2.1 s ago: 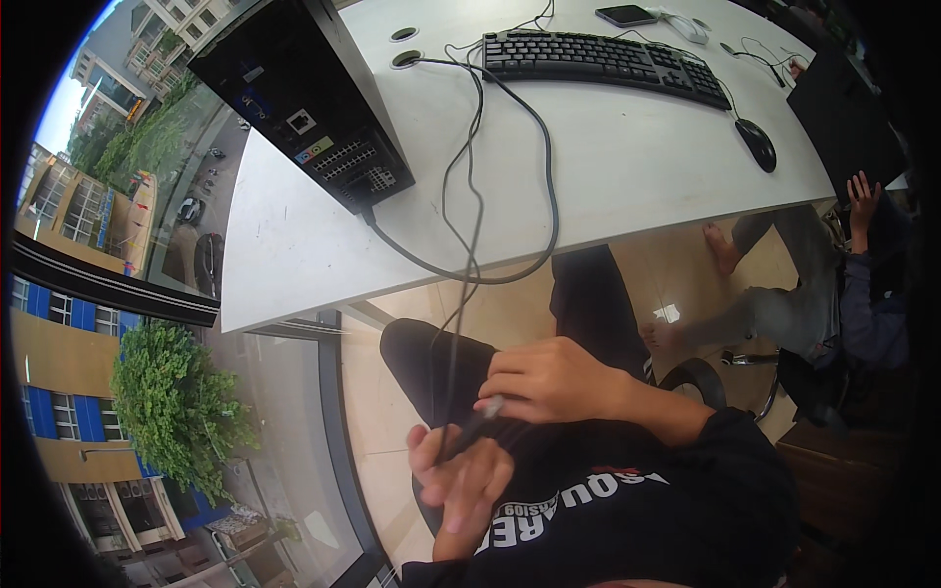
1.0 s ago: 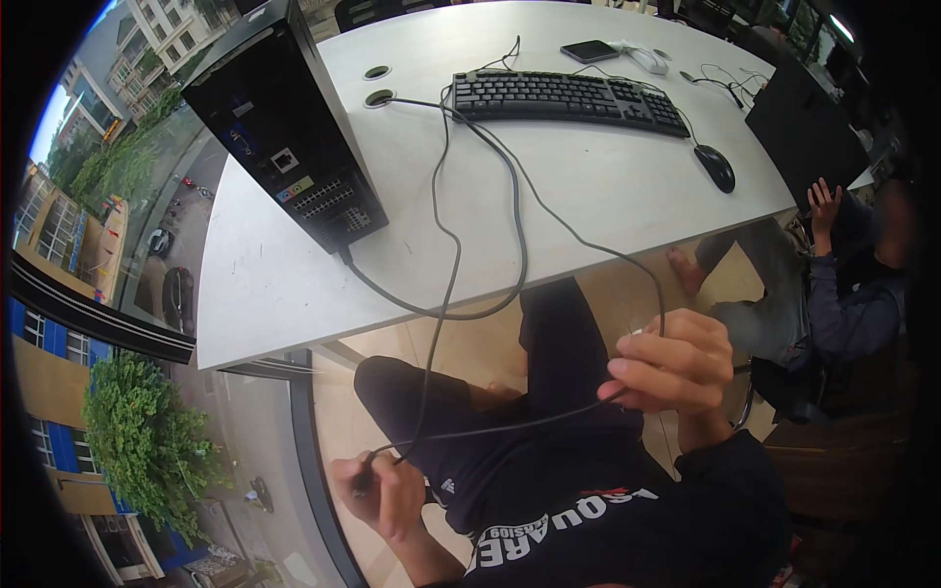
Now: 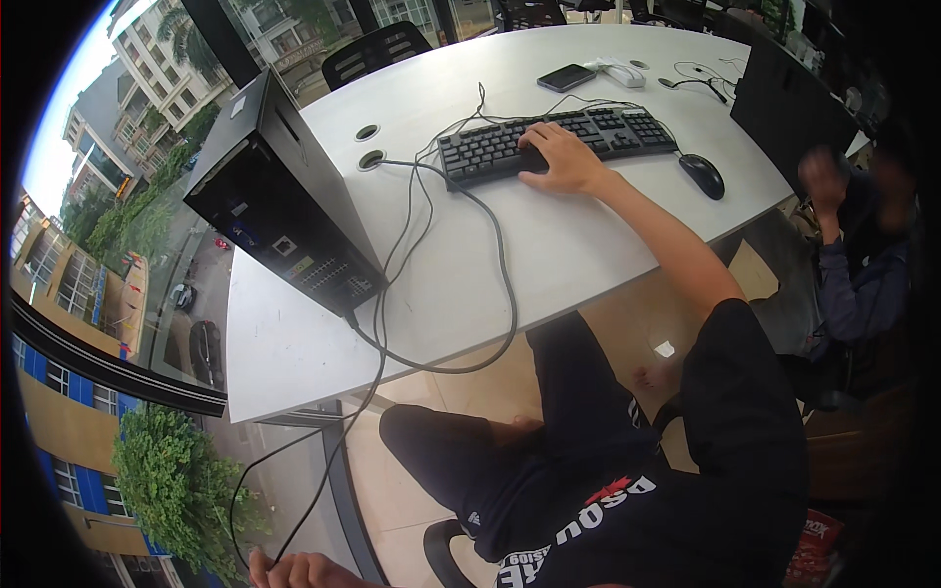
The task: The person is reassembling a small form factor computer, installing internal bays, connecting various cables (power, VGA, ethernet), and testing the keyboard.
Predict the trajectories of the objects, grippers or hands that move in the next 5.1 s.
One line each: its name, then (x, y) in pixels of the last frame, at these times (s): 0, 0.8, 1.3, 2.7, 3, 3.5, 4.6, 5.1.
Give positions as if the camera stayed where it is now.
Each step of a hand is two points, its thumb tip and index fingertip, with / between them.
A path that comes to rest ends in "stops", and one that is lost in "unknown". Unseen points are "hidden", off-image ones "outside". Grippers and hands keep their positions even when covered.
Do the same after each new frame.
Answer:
black keyboard: (559, 144) (577, 183) (585, 179) stops
thin black USB cable: (379, 316) (392, 361) (405, 374) (414, 345) (417, 339) (420, 341) (423, 323) (423, 323)
thin black USB cable: (385, 345) (427, 376) (483, 324) (507, 271) (503, 275) (504, 284) (474, 339) (445, 341)
left hand: (250, 581)/outside (248, 582)/outside (285, 567)/(299, 573) (255, 284)/(248, 287) (256, 278)/(251, 287) (266, 258)/(256, 276) (285, 310)/(284, 323) (277, 286)/(260, 292)
right hand: (525, 177)/(525, 146) (582, 219)/(567, 197) (450, 486)/(422, 473) (580, 279)/(565, 294) (578, 269)/(565, 282) (577, 267)/(563, 279) (545, 344)/(531, 335) (589, 299)/(579, 297)

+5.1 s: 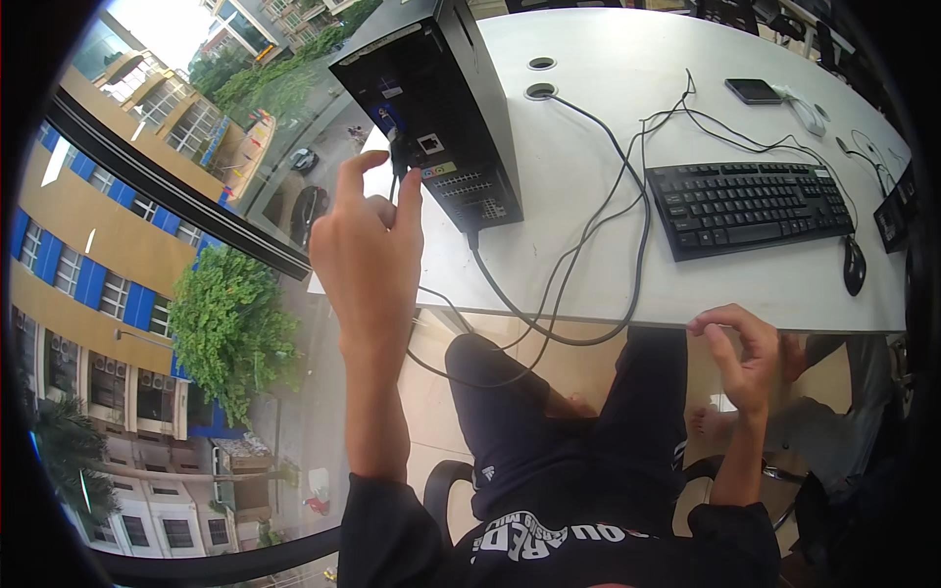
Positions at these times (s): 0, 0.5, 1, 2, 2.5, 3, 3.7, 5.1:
black computer tower: (435, 118) (435, 118) (435, 118) (435, 118) (435, 118) (435, 118) (435, 74) (709, 284)
thin black USB cable: (559, 301) (562, 291) (569, 302) (568, 295) (562, 297) (571, 280) stops
left hand: (411, 182)/(390, 182) (397, 181)/(385, 161) (411, 191)/(398, 207) (402, 168)/(386, 181) (411, 156)/(392, 163) (457, 96)/(327, 53) (380, 74)/(287, 49) (619, 151)/(618, 127)
right hand: (710, 330)/(702, 323) (750, 294)/(740, 292) (746, 296)/(737, 294) (745, 298)/(735, 296) (742, 297)/(733, 294) (733, 299)/(727, 295) (730, 305)/(727, 298) (721, 257)/(740, 205)

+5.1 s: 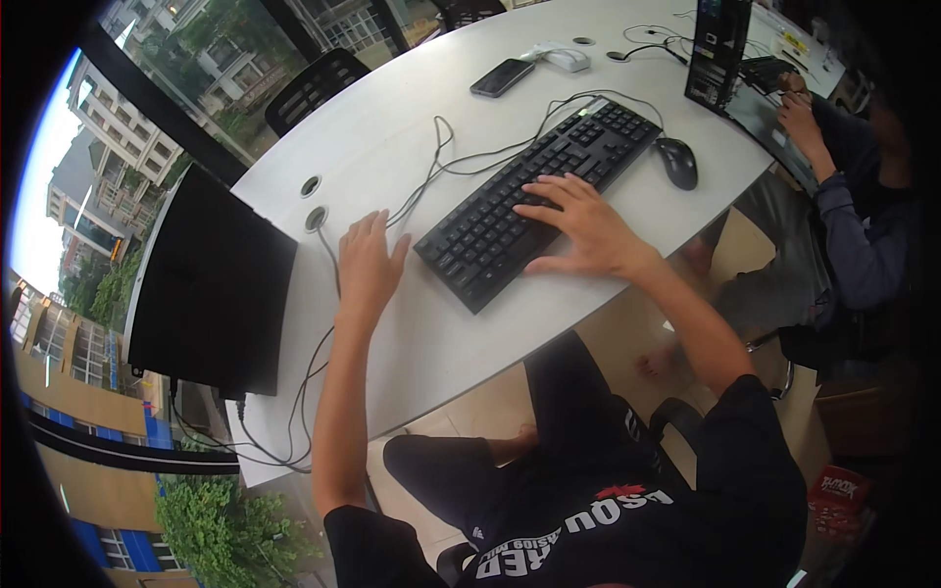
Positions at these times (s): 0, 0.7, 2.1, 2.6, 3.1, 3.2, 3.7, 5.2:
black keyboard: (538, 197) (511, 213) (489, 229) stops
thick black power cable: (309, 426) (309, 426) (309, 426) (389, 313) (432, 373) (457, 375) (472, 404) (411, 304)
left hand: (396, 237)/(385, 217) (430, 273)/(418, 250) (510, 385)/(508, 368) (396, 324)/(392, 299) (458, 380)/(444, 368) (504, 390)/(487, 379) (541, 406)/(537, 417) (355, 239)/(360, 251)
right hand: (531, 267)/(524, 207) (462, 298)/(466, 236) (523, 407)/(516, 384) (587, 382)/(592, 404) (566, 402)/(568, 407) (563, 407)/(565, 407) (547, 346)/(538, 362) (483, 392)/(488, 388)

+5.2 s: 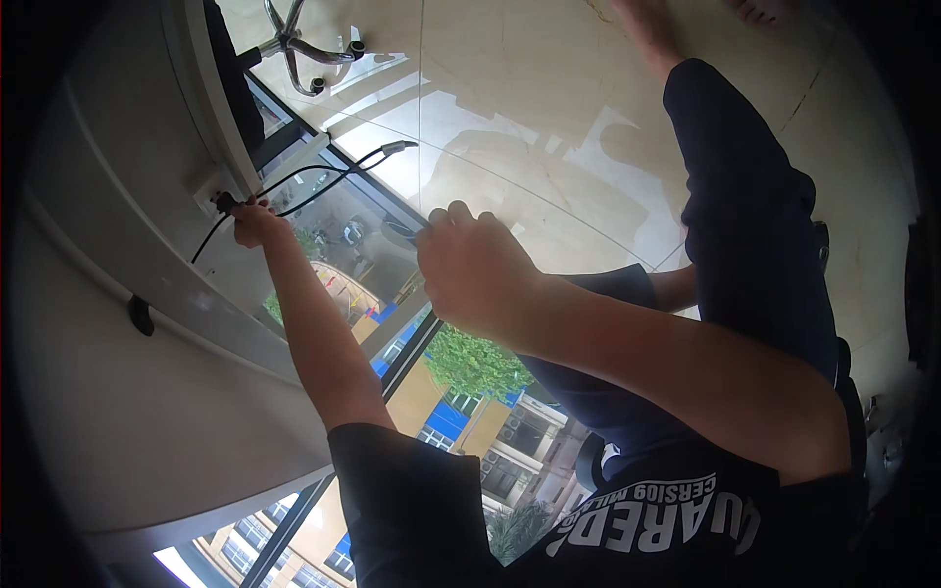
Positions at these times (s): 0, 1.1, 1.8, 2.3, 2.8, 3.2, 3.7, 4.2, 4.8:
black computer tower: (216, 501) (216, 501) (216, 501) (225, 401) (218, 406) (211, 419) (214, 447) (205, 373) (211, 407)
thick black power cable: (331, 173) (311, 383) stops
left hand: (230, 209)/(250, 199) (247, 206)/(240, 229) (221, 494)/(205, 499) (186, 413)/(205, 420) (182, 405)/(198, 413) (189, 431)/(179, 423) (192, 454)/(175, 453) (237, 457)/(271, 449) (201, 439)/(254, 422)
right hand: (440, 279)/(447, 261) (434, 283)/(432, 261) (80, 212)/(139, 117) unknown

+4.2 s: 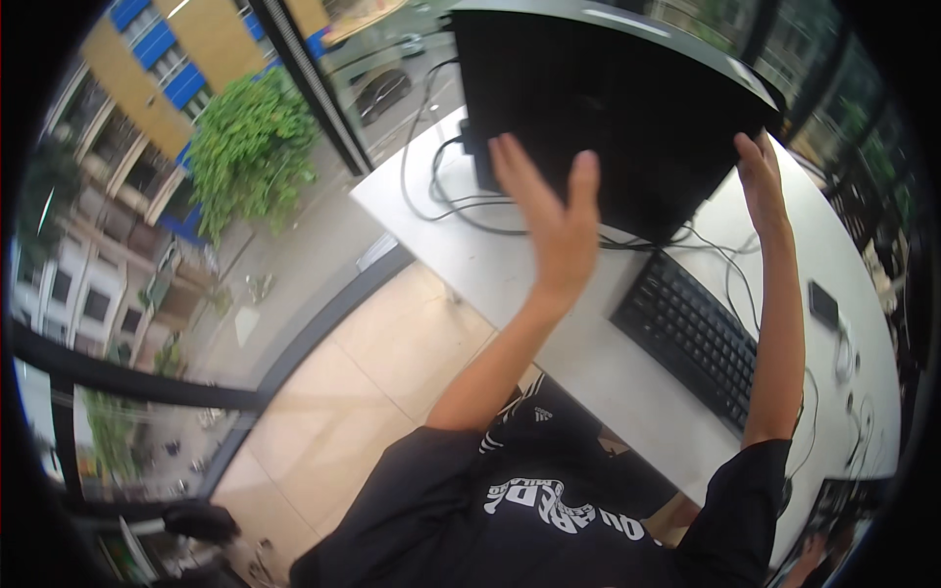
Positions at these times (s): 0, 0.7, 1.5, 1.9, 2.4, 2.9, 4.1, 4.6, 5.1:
black computer tower: (617, 118) (608, 114) (572, 118) (605, 145) stops
left hand: (586, 157)/(503, 135) (620, 84)/(522, 102) (491, 69)/(486, 60) (510, 88)/(476, 53) (612, 86)/(607, 59) (593, 93)/(589, 55) (552, 49)/(528, 9) (593, 90)/(584, 46) (602, 95)/(604, 59)
right hand: (735, 133)/(732, 109) (709, 100)/(698, 94) (591, 134)/(666, 110) (655, 237)/(704, 155) (724, 407)/(752, 371) (707, 431)/(733, 397) (680, 423)/(700, 390) (686, 434)/(703, 392) (689, 432)/(708, 388)

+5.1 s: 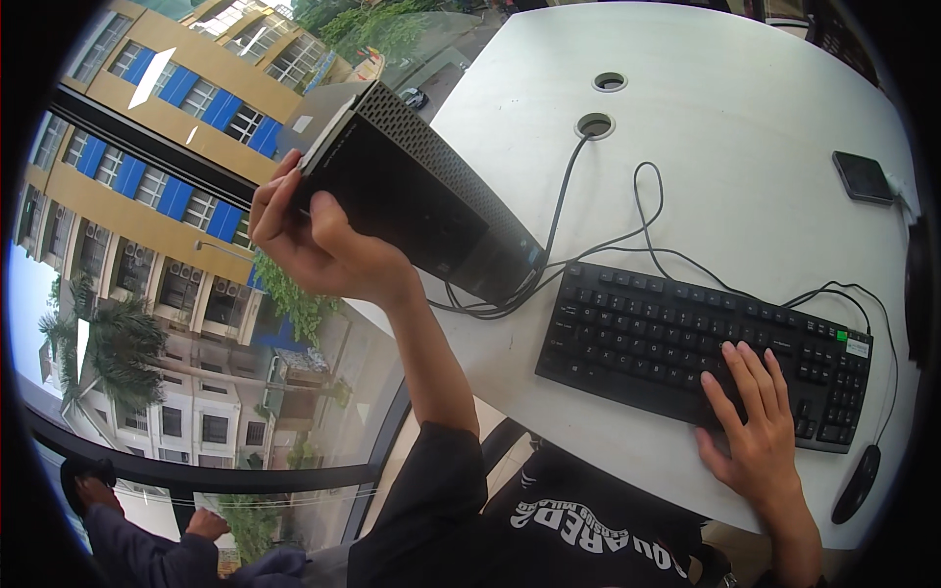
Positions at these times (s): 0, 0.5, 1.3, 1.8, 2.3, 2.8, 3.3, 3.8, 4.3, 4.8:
left hand: (314, 203)/(294, 178) (321, 197)/(296, 173) (321, 187)/(298, 169) (320, 187)/(298, 167) (322, 184)/(302, 167) (315, 226)/(289, 194) (620, 406)/(635, 360) (612, 407)/(626, 361) (616, 404)/(626, 353) (614, 399)/(628, 336)
right hand: (710, 434)/(711, 381) (715, 433)/(715, 394) (714, 423)/(699, 373) (713, 421)/(694, 373) (709, 422)/(689, 377) (689, 424)/(682, 379) (686, 427)/(690, 381) (728, 393)/(750, 338) (837, 184)/(859, 168) (792, 189)/(806, 150)

